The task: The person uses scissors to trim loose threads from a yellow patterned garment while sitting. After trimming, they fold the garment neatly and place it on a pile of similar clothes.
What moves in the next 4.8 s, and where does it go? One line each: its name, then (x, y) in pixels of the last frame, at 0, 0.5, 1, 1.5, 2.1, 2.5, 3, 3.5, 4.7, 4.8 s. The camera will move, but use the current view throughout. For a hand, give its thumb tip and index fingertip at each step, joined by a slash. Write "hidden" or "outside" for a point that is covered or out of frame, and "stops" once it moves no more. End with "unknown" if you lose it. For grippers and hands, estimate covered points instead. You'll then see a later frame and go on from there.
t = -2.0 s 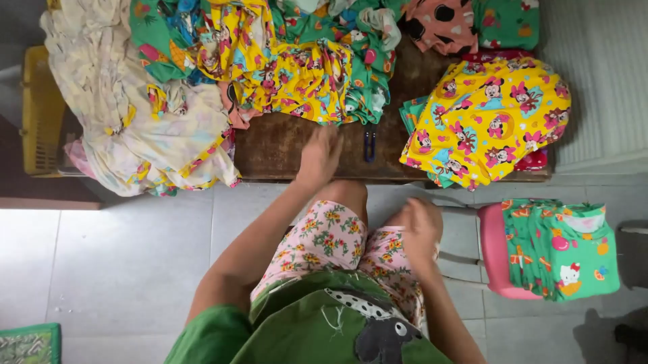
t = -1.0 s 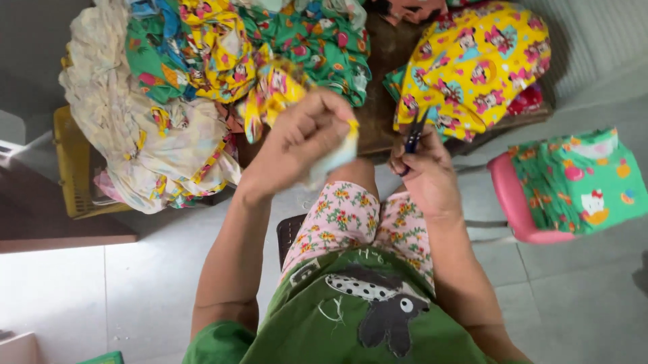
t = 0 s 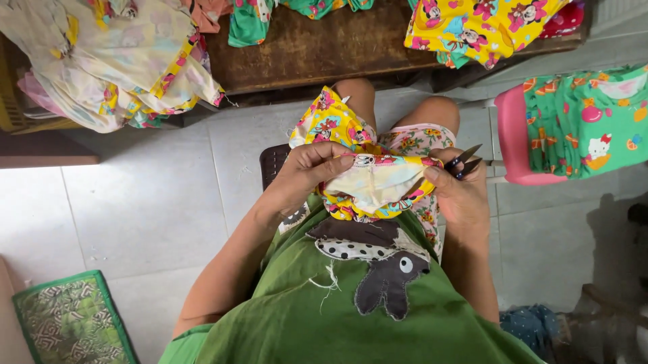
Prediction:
yellow Minnie Mouse print garment: (356, 167) (364, 164) (342, 153) (330, 147) (331, 147) (331, 143) (330, 140) (331, 139) (325, 139) (323, 139)
dark thread snips: (461, 165) (455, 151) (388, 177) (401, 192) (408, 190) (397, 190) (421, 180) (396, 184) (382, 189) (382, 192)
left hand: (350, 159)/(356, 159) (346, 139)/(348, 135) (314, 127)/(314, 128) (357, 186)/(355, 185) (364, 194)/(366, 159) (367, 192)/(369, 158) (362, 187)/(360, 143) (362, 182)/(358, 137) (365, 175)/(377, 146) (359, 172)/(371, 148)
right hand: (421, 171)/(429, 160) (421, 149)/(425, 137) (370, 180)/(374, 169) (371, 190)/(381, 184) (376, 180)/(383, 169) (363, 182)/(370, 178) (382, 178)/(390, 170) (376, 187)/(384, 177) (364, 187)/(379, 177) (367, 183)/(372, 180)

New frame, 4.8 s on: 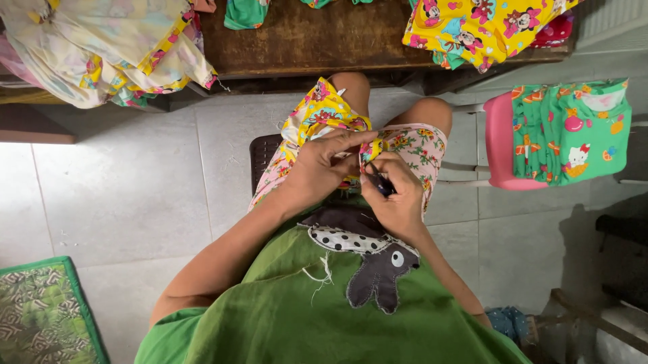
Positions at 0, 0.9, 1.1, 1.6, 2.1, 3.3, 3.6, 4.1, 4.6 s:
yellow Minnie Mouse print garment: (324, 121) (331, 130) (328, 127) (330, 130) (333, 126) (329, 119) (332, 114) stops
dark thread snips: (379, 181) (438, 157) (419, 175) (409, 181) (490, 157) (406, 163) (386, 169) (388, 175) (409, 171)
left hand: (356, 160)/(371, 136) (350, 161)/(357, 165) (357, 164)/(362, 167) (365, 170)/(372, 174) (359, 155)/(364, 155) (354, 151)/(360, 147) (363, 155)/(363, 141) (368, 162)/(369, 144) (368, 170)/(372, 148)
right hand: (363, 172)/(369, 169) (403, 160)/(407, 153) (381, 174)/(393, 157) (373, 177)/(380, 172) (449, 149)/(458, 152) (420, 160)/(387, 142) (375, 176)/(377, 174) (378, 178)/(381, 181) (372, 180)/(389, 153)

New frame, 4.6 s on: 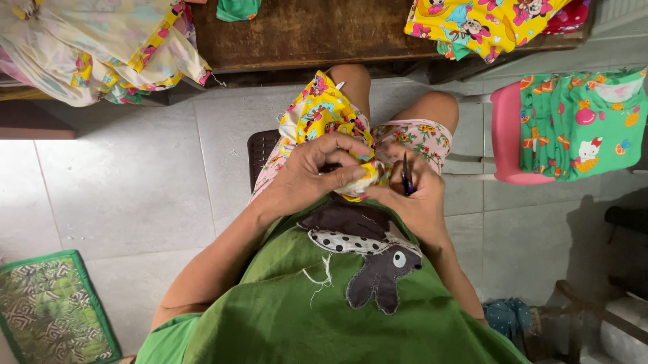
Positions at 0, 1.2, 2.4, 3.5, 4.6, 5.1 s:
yellow Minnie Mouse print garment: (328, 119) (429, 177) (344, 162) (354, 147) (329, 157) (339, 150)
dark thread snips: (407, 176) hidden (409, 137) (450, 122) (403, 151) (419, 136)
left hand: (363, 176)/(367, 152) (239, 162)/(312, 138) (364, 166)/(359, 148) (348, 154)/(363, 138) (362, 148)/(385, 139) (351, 142)/(357, 146)
right hand: (368, 185)/(387, 156) outside (369, 141)/(384, 130) (415, 132)/(415, 126) (376, 161)/(374, 159) (368, 133)/(378, 120)

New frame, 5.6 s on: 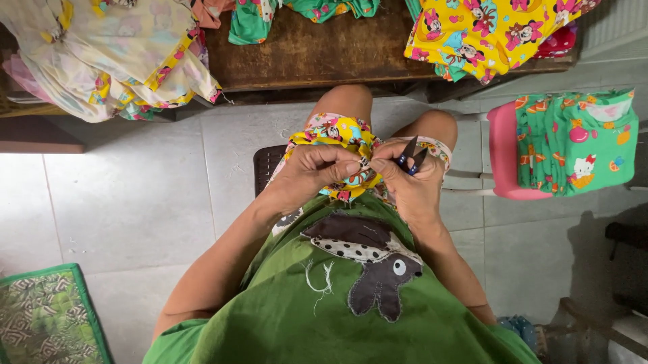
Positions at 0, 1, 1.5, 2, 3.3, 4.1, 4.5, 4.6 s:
dark thread snips: (410, 159) (378, 169) (380, 167) (399, 163) (374, 180) (379, 174) (410, 151) (427, 132)
left hand: (358, 165)/(366, 164) (361, 158)/(368, 156) (365, 161)/(370, 156) (364, 164)/(371, 162) (354, 176)/(357, 189) (352, 178)/(357, 193) (340, 158)/(346, 165) (325, 145)/(327, 148)
right hand: (372, 156)/(379, 157) (374, 173)/(370, 182) (376, 169)/(375, 184) (382, 170)/(380, 142) (368, 188)/(367, 184) (378, 181)/(374, 184) (387, 154)/(386, 151) (403, 137)/(398, 127)

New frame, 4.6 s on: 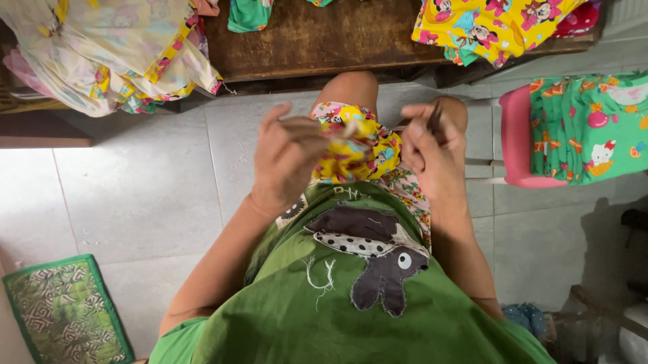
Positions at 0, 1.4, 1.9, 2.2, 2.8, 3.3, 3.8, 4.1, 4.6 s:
yellow Minnie Mouse print garment: (352, 145) (373, 141) (388, 145) (394, 141) (381, 134) (373, 135) (382, 136) (386, 134) (387, 140)
dark thread snips: (434, 120) (495, 155) (465, 134) (487, 141) (424, 171) (436, 137) (417, 149) (442, 154) (462, 149)
left hand: (325, 138)/(328, 141) (275, 168)/(278, 169) (395, 117)/(387, 104) (408, 94)/(402, 92) (335, 161)/(330, 158) (367, 125)/(367, 128) (360, 111)/(389, 125) (352, 115)/(393, 122) (368, 163)/(377, 152)
right hand: (409, 126)/(404, 115) (472, 151)/(474, 156) (442, 133)/(452, 132) (463, 132)/(472, 133) (394, 171)/(399, 165) (409, 141)/(409, 139) (403, 143)/(404, 144) (419, 158)/(423, 158) (441, 143)/(444, 143)

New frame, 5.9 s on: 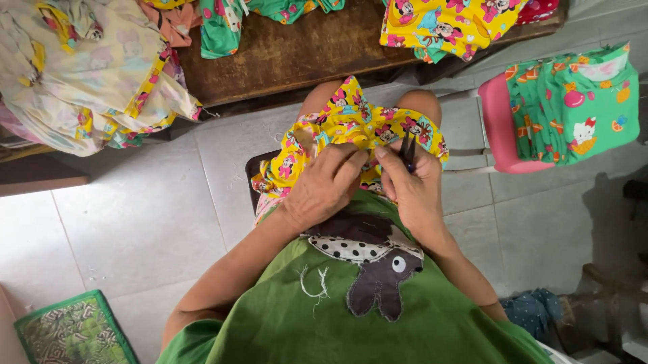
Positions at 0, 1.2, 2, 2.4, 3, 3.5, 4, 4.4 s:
dark thread snips: (408, 153) (395, 177) (384, 170) (380, 167) (381, 166) (402, 170) (402, 169) (425, 168)
left hand: (355, 165)/(368, 150) (359, 166)/(364, 157) (354, 155)/(354, 150) (369, 165)/(369, 157) (373, 172)/(374, 166) (370, 169)/(374, 160) (372, 174)/(382, 137) (364, 165)/(374, 168)
right hand: (380, 150)/(379, 166) (363, 171)/(373, 159) (400, 153)/(381, 147) (374, 177)/(374, 193) (381, 174)/(376, 193) (378, 172)/(386, 170) (382, 184)/(383, 181) (392, 175)/(391, 166)

